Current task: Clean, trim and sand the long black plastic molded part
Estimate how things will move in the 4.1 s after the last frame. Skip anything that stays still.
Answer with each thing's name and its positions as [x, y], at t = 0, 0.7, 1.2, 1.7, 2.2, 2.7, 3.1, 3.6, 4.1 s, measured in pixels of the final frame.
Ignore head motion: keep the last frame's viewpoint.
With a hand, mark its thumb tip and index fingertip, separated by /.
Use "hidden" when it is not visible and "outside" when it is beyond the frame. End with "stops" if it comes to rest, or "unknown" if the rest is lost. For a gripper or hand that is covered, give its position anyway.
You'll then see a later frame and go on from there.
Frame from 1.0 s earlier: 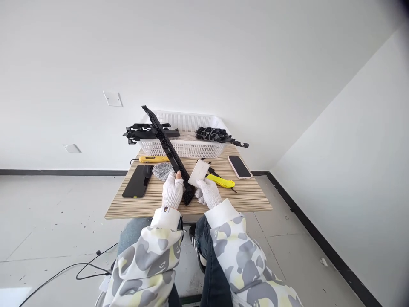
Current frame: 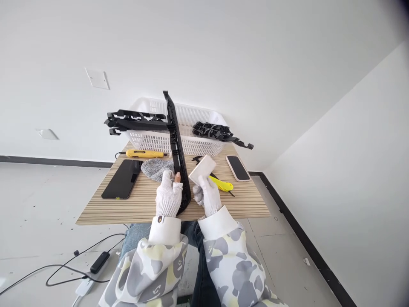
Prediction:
white and gray sanding pad: [203, 171] [193, 174] [195, 179] [183, 196] [181, 168] [188, 168] [194, 168] [193, 169] [183, 180]
left hand: [178, 174]/[175, 181] [173, 177]/[167, 183] [171, 175]/[165, 183] [170, 174]/[164, 183] [172, 176]/[166, 183] [171, 175]/[165, 182] [172, 174]/[166, 183] [172, 175]/[166, 183] [171, 187]/[172, 181]
right hand: [194, 174]/[192, 181] [190, 182]/[192, 187] [190, 190]/[192, 194] [182, 203]/[186, 208] [183, 171]/[181, 179] unknown

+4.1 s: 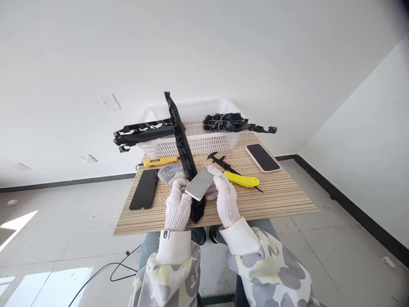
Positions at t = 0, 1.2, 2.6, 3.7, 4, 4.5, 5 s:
long black plastic molded part: [183, 152] [203, 143] [204, 139] [199, 140] [198, 139] [196, 138] [196, 143]
white and gray sanding pad: [200, 183] [217, 164] [210, 170] [209, 171] [216, 167] [209, 167] [215, 166]
left hand: [188, 191]/[189, 185] [196, 201]/[194, 183] [201, 195]/[193, 178] [200, 194]/[191, 179] [200, 194]/[191, 178] [197, 190]/[189, 176] [208, 201]/[194, 174]
right hand: [212, 178]/[209, 168] [221, 166]/[219, 158] [209, 175]/[209, 162] [211, 173]/[213, 165] [212, 172]/[213, 165] [211, 176]/[209, 162] [212, 171]/[210, 168]

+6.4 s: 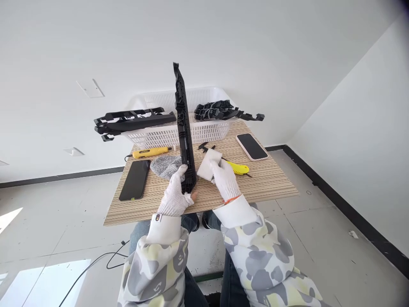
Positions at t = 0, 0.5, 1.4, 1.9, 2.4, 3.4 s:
white and gray sanding pad: [209, 165] [206, 170] [202, 179] [200, 172] [199, 168] [196, 161]
left hand: [196, 193]/[185, 166] [198, 195]/[185, 167] [204, 196]/[187, 167] [202, 196]/[186, 168] [198, 189]/[186, 169] [195, 187]/[185, 170]

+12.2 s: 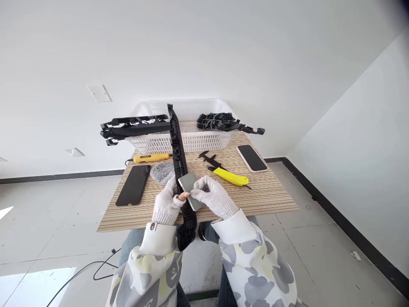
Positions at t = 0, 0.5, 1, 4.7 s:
long black plastic molded part: [180, 168] [181, 167] [179, 165] [176, 155]
white and gray sanding pad: [192, 191] [193, 185] [190, 191] [197, 167]
left hand: [189, 188]/[180, 174] [183, 184]/[183, 173] [179, 181]/[174, 170] [177, 177]/[178, 167]
right hand: [190, 191]/[198, 191] [192, 186]/[198, 186] [188, 192]/[197, 193] [193, 177]/[195, 179]

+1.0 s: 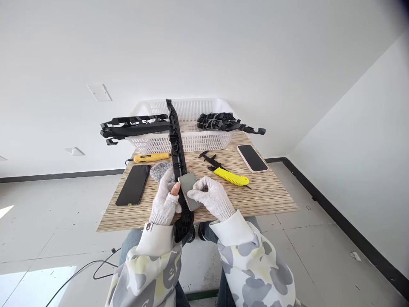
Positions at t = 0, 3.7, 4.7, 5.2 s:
long black plastic molded part: [179, 165] [176, 155] stops
white and gray sanding pad: [190, 191] [197, 167] [198, 182] [198, 184]
right hand: [188, 193]/[197, 193] [193, 177]/[195, 179] [208, 174]/[211, 171] [204, 180]/[206, 176]

